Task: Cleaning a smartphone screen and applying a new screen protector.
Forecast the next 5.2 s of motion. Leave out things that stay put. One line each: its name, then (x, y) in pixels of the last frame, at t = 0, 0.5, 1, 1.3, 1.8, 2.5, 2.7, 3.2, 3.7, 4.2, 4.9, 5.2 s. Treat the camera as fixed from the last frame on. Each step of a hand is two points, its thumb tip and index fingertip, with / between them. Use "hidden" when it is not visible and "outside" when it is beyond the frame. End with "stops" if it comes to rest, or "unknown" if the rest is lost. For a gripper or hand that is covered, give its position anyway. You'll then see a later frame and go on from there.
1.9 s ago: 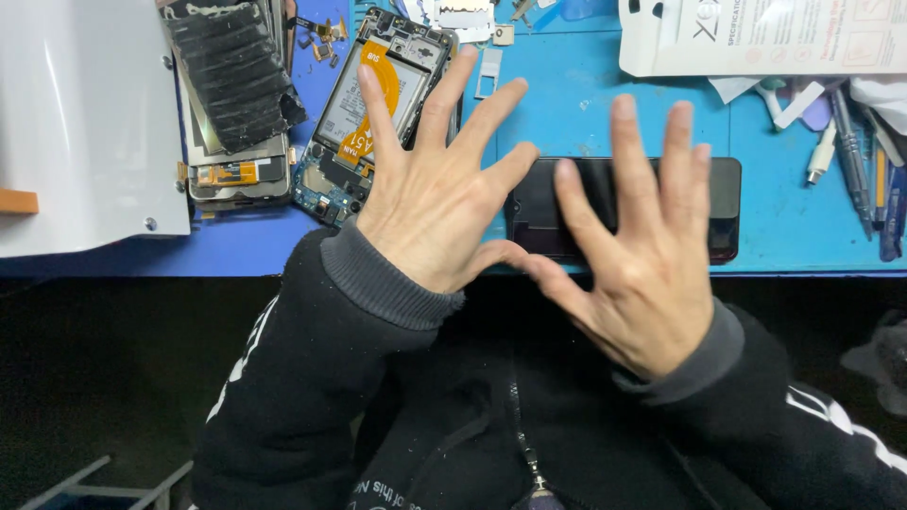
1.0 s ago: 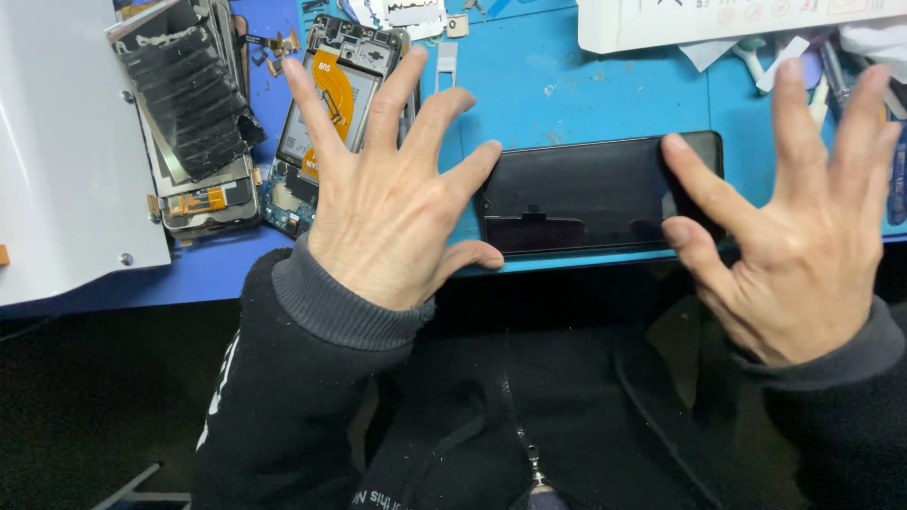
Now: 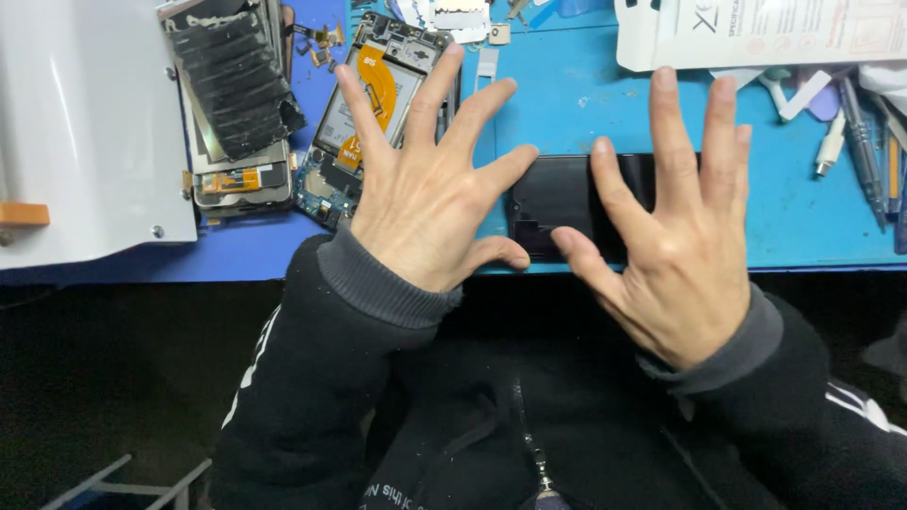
left hand: (520, 265)/(528, 153) (487, 213)/(499, 55) (508, 257)/(511, 151) (517, 271)/(508, 159) (515, 264)/(511, 156) (515, 258)/(523, 160) (518, 263)/(533, 159) (529, 263)/(544, 148) (631, 255)/(616, 137) (619, 237)/(609, 113) (527, 276)/(513, 82) (527, 253)/(495, 62)
right hand: (561, 240)/(597, 155) (472, 243)/(484, 166) (498, 256)/(510, 170) (619, 242)/(630, 167) (703, 283)/(761, 211) (505, 328)/(522, 228) (552, 324)/(563, 230) (747, 318)/(813, 218) (720, 273)/(762, 178) (705, 309)/(748, 220) (565, 307)/(567, 217) (512, 290)/(517, 179)

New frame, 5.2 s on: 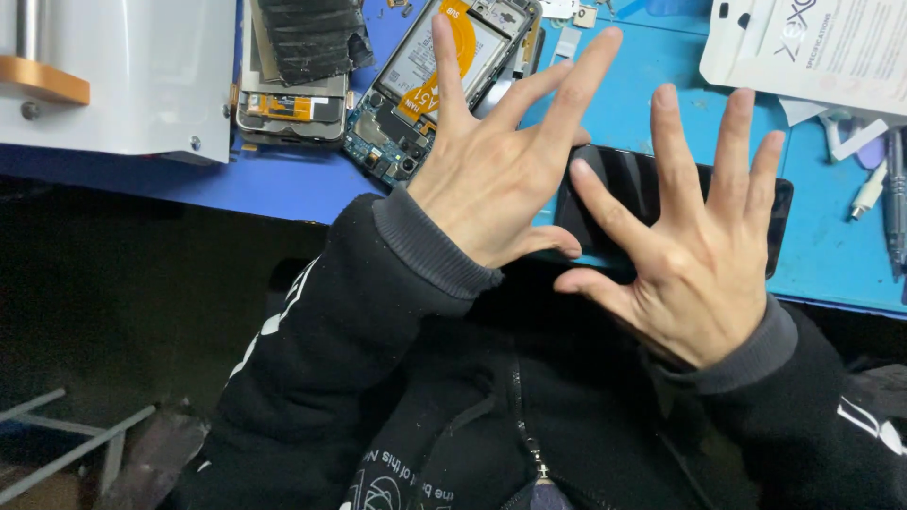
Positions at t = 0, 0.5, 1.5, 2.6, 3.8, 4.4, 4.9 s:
white tissue: outside outside outside (706, 278) (847, 272) (862, 263) (870, 216)
left hand: (567, 250)/(603, 43) (584, 246)/(672, 37) (591, 258)/(629, 140) (750, 254)/(750, 161) (746, 268)/(775, 158) (740, 263)/(773, 143) (747, 263)/(780, 141)
right hand: (551, 284)/(576, 173) (593, 239)/(625, 146) outside (753, 260)/(731, 226) (828, 305)/(829, 245) (837, 302)/(858, 218) (830, 269)/(845, 187)

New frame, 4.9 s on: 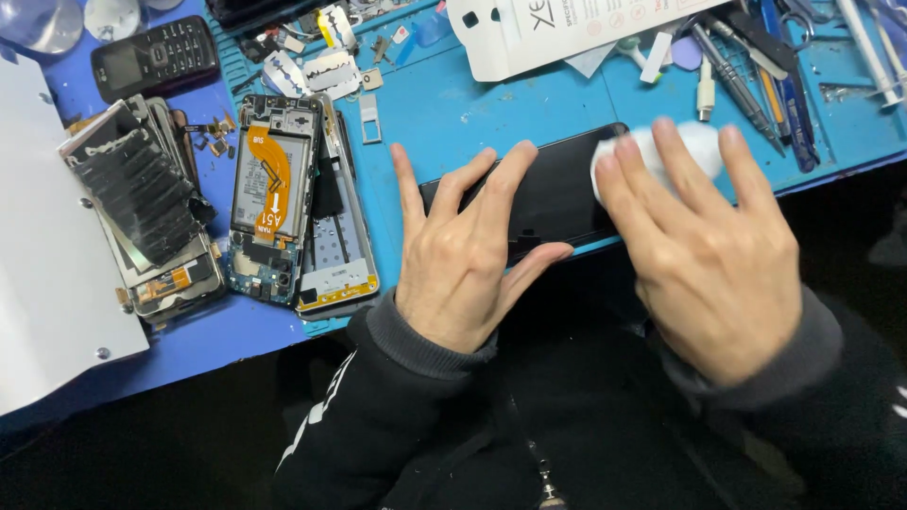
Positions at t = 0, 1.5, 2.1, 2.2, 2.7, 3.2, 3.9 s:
white tissue: (658, 160) (609, 194) (577, 160) (574, 157) (546, 167) (550, 225) (513, 181)
left hand: (567, 252)/(522, 149) (555, 273)/(503, 137) (509, 289)/(435, 146) (480, 289)/(408, 157) (468, 289)/(381, 156) (466, 291)/(377, 155) (467, 294)/(370, 154)
right hand: (639, 226)/(606, 155) (598, 259)/(556, 182) (566, 228)/(528, 154) (571, 223)/(525, 152) (560, 248)/(502, 173) (558, 287)/(505, 219) (530, 275)/(475, 204)

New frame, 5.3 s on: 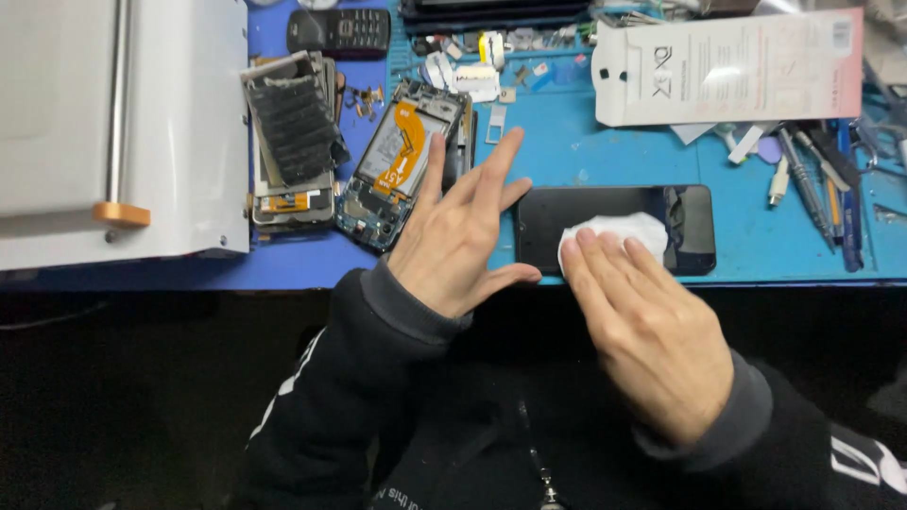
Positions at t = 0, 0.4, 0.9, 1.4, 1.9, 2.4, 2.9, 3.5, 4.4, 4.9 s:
white tissue: (614, 242) (592, 251) (557, 197) (549, 206) (553, 260) (564, 230) (644, 245) (721, 252) (749, 249) (711, 209)
left hand: (539, 281)/(508, 139) (529, 280)/(500, 149) (525, 296)/(492, 147) (523, 295)/(496, 162) (525, 295)/(500, 171) (524, 297)/(517, 168) (541, 278)/(536, 197) (536, 299)/(543, 200) (551, 284)/(542, 192) (546, 292)/(511, 150)
right hand: (599, 292)/(575, 225) (583, 297)/(553, 230) (548, 267)/(519, 202) (540, 281)/(513, 217) (551, 314)/(515, 247) (547, 295)/(527, 228) (642, 311)/(609, 251) (701, 308)/(675, 253) (753, 307)/(711, 248) (709, 256)/(673, 192)

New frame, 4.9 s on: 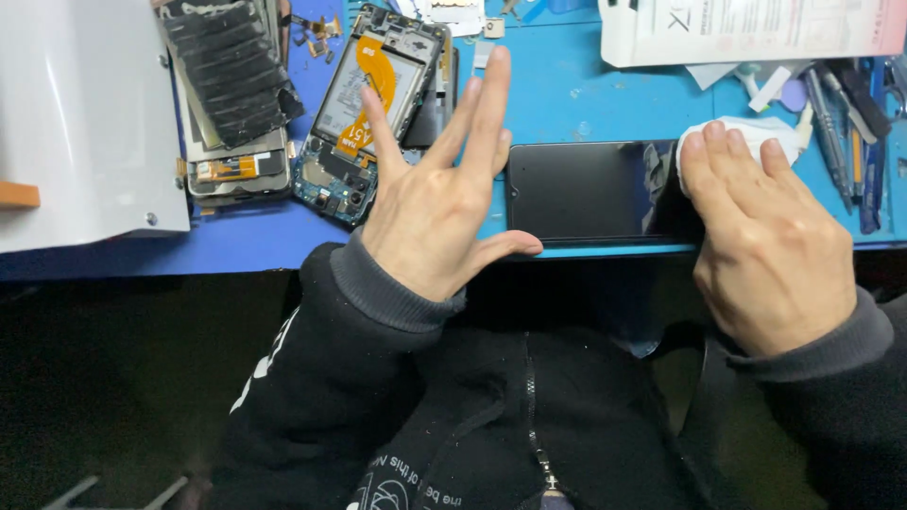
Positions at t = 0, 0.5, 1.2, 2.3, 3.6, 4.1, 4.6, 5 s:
white tissue: (737, 150) (554, 136) (575, 133) (778, 185) (571, 145) (559, 178) (563, 200) (736, 204)
left hand: (535, 254)/(493, 78) (524, 240)/(487, 76) (532, 241)/(509, 88) (547, 240)/(528, 127) (525, 268)/(493, 121) stops
right hand: (728, 208)/(692, 130) (560, 209)/(509, 135) (567, 218)/(539, 135) (747, 256)/(735, 168) (551, 244)/(527, 159) (533, 258)/(513, 181) (554, 285)/(523, 211) (733, 299)/(690, 217)

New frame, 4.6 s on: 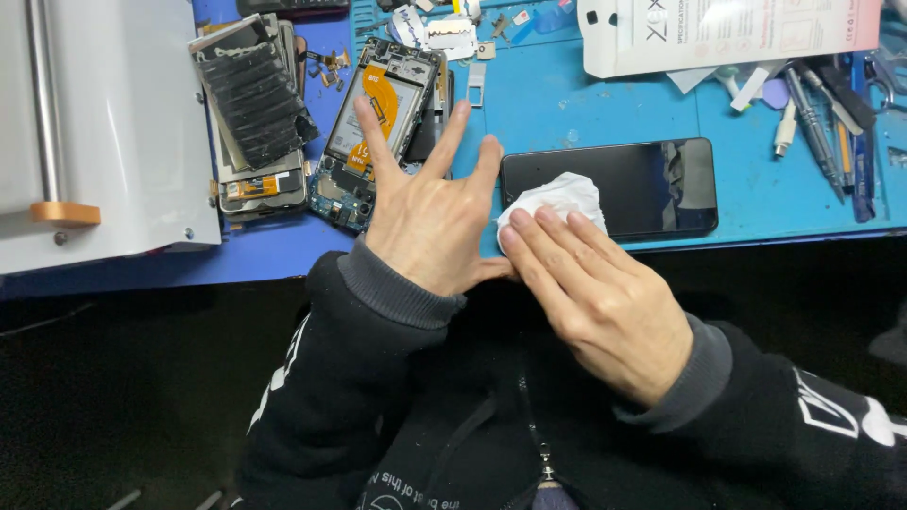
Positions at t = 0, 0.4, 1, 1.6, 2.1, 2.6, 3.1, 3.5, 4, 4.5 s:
black smartphone: (609, 193) (609, 193) (609, 193) (616, 199) (623, 205) (614, 202) (594, 212) (598, 212) (591, 216) (604, 224)
white tissue: (554, 210) (721, 205) (572, 146) (838, 177) (872, 219) (852, 218) (729, 210) (713, 200) (701, 186) (636, 185)
left hand: (523, 268)/(483, 138) (541, 277)/(483, 142) (549, 253)/(499, 135) (574, 250)/(539, 116) (628, 249)/(618, 156) (601, 226)/(630, 195) (595, 257)/(599, 226) (584, 253)/(587, 226) (554, 267)/(572, 238) (530, 282)/(546, 257)
right hand: (551, 290)/(516, 221) (729, 296)/(677, 219) (563, 236)/(534, 155) (855, 216)/(855, 146) outside outside (726, 272)/(692, 218) (646, 281)/(673, 192) (632, 277)/(649, 191) (593, 284)/(615, 198)

